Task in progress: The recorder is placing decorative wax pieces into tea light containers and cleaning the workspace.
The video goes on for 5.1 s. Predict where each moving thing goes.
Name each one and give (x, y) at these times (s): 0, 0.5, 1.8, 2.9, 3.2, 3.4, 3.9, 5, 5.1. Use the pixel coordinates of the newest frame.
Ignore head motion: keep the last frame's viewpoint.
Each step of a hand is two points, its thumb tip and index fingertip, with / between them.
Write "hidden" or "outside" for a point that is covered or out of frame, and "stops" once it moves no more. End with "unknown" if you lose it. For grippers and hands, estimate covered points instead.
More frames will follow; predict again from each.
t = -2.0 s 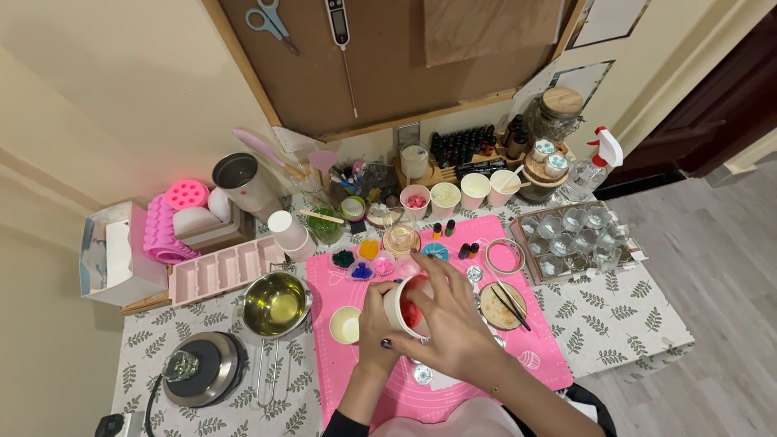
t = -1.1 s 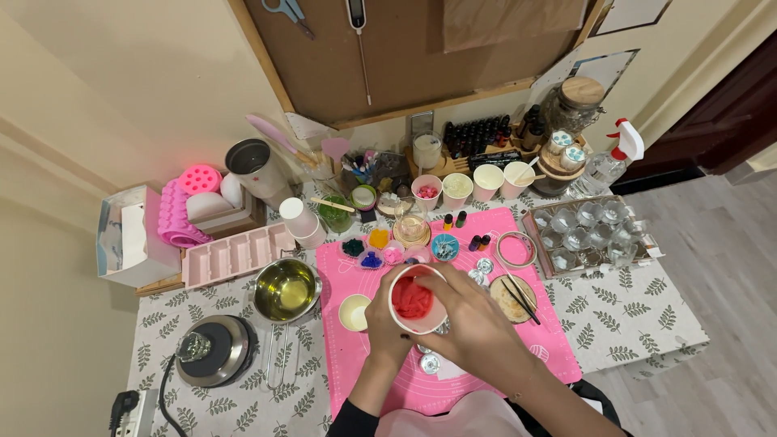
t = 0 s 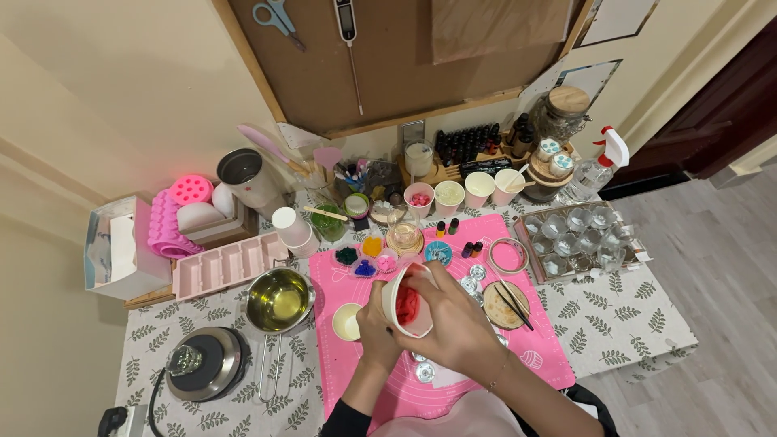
paper cup with red wax residue: (408, 301) (420, 280) (421, 284) (405, 306) (392, 305) stops
red wax disc: (407, 305) (416, 279) (425, 284) (412, 306) (401, 309) (393, 312) (383, 311) (321, 300) (316, 300)
left hand: (418, 301)/(399, 284) (390, 248)/(416, 244) (394, 248)/(433, 253) (386, 269)/(413, 277) (363, 279)/(391, 274) (360, 284)/(385, 274) (356, 285)/(381, 275) (348, 273)/(396, 270) (349, 271)/(396, 269)
right hand: (400, 334)/(412, 280) (417, 315)/(422, 272) (423, 334)/(424, 257) (437, 316)/(435, 301) (420, 324)/(421, 312) (409, 324)/(412, 311) (427, 313)/(426, 303) (422, 294)/(406, 289) (422, 291)/(404, 281)

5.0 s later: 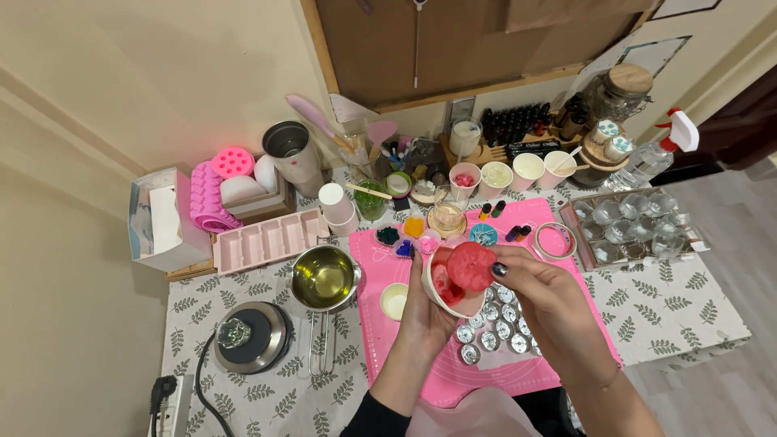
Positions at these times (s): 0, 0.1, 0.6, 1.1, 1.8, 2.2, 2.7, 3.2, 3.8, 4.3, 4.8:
paper cup with red wax residue: (450, 284) (452, 286) (458, 294) (448, 286) (425, 250) (424, 244) (443, 227) (475, 221) (464, 225) (468, 216) (459, 220)
red wax disc: (471, 266) (476, 265) (495, 265) (480, 267) (523, 186) (475, 174) (469, 180) stops
left hand: (412, 251)/(459, 251) (413, 250)/(460, 250) (432, 259)/(463, 252) (410, 261)/(457, 263) (397, 241)/(420, 235) (402, 241)/(427, 230) (417, 228)/(440, 225) (448, 205)/(470, 203) (439, 214)/(450, 211) (438, 197)/(459, 200) (437, 208)/(452, 206)
right hand: (508, 273)/(488, 269) (512, 270)/(488, 260) (533, 273)/(509, 260) (515, 275)/(496, 263) (545, 198)/(535, 199) (484, 173)/(485, 166) (494, 167)/(489, 161) (502, 204)/(489, 196) (486, 210)/(470, 196) (487, 197)/(471, 179) (475, 197)/(459, 190)

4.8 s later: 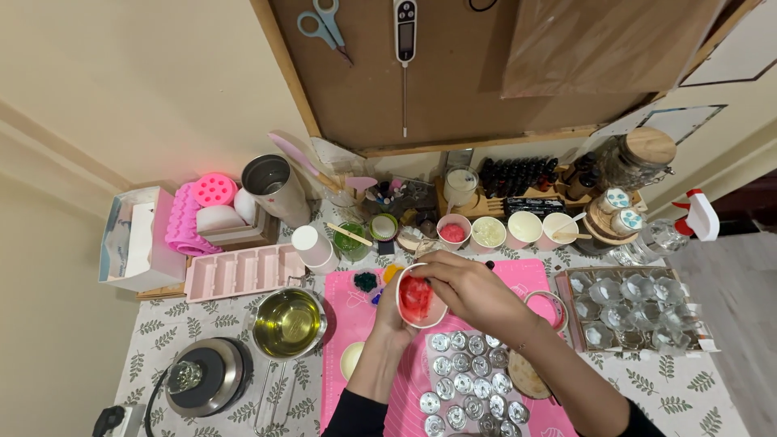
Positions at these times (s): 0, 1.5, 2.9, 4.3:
paper cup with red wax residue: (420, 296) (406, 324) (420, 221) (440, 224)
left hand: (406, 268)/(423, 268) (394, 289)/(417, 298) (403, 207)/(409, 208) (450, 207)/(435, 199)
right hand: (430, 285)/(414, 273) (404, 347)/(390, 326) (499, 268)/(490, 263) (520, 284)/(512, 278)

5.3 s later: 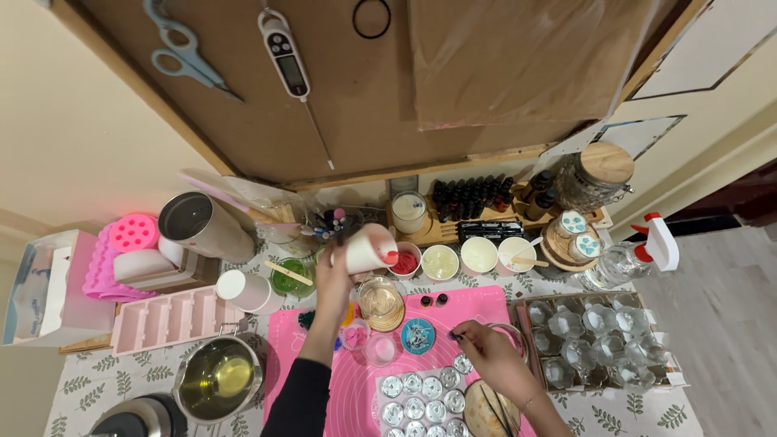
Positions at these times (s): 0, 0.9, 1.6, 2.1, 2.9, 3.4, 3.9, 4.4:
paper cup with red wax residue: (368, 250) outside outside hidden hidden hidden hidden hidden
paper cup with pale yellow wax: hidden (298, 431) (298, 431) (298, 431) (298, 431) (298, 431) (301, 436) outside
left hand: (341, 245)/(347, 238) (424, 434)/outside outside outside outside outside outside outside
right hand: (461, 342)/(457, 336) outside outside outside outside outside/(292, 432) outside/(283, 418) outside

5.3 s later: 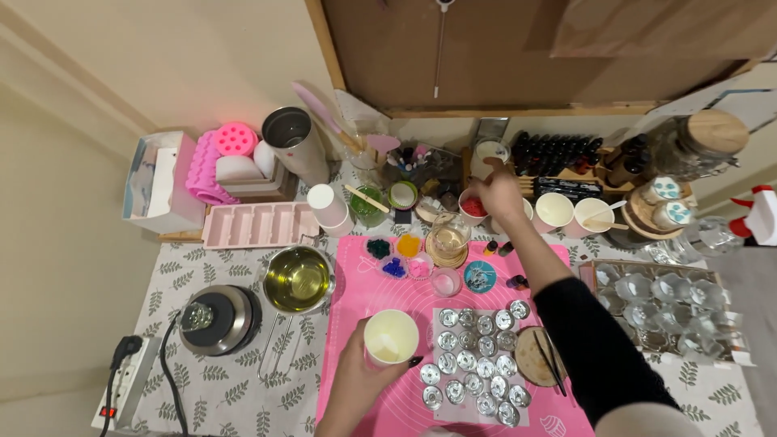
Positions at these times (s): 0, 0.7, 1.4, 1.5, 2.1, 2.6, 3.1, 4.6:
paper cup with pale yellow wax: (390, 337) (397, 341) (396, 350) (396, 350) (395, 352) (390, 330) (383, 335) (383, 314)
clear glass stirring rod: hidden hidden (504, 171) (506, 171) (508, 181) (498, 207) (493, 211) (494, 216)
left hand: (409, 361)/(386, 319) (414, 364)/(393, 327) (413, 376)/(391, 334) (412, 376)/(390, 339) (414, 379)/(391, 342) (410, 356)/(382, 321) (406, 359)/(376, 327) (407, 334)/(374, 307)
right hand: (473, 177)/(484, 158) (531, 177)/(533, 174) (511, 169)/(515, 169) (512, 169)/(516, 170) (511, 179)/(520, 184) (514, 204)/(517, 195) (512, 204)/(514, 196) (535, 219)/(526, 214)

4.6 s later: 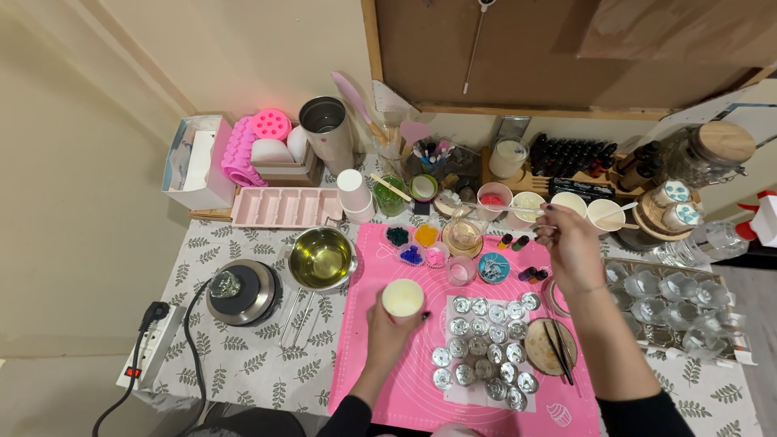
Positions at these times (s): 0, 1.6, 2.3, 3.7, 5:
clear glass stirring rod: (515, 209) hidden hidden (324, 207) (333, 234)
left hand: (426, 317)/(395, 291) (393, 314)/(365, 286) (332, 261)/(300, 234) (201, 227)/(198, 222) (207, 181)/(193, 169)
right hand: (553, 212)/(545, 208) (717, 340)/(708, 322) (550, 262)/(547, 261) (342, 261)/(338, 255) (348, 254)/(347, 247)

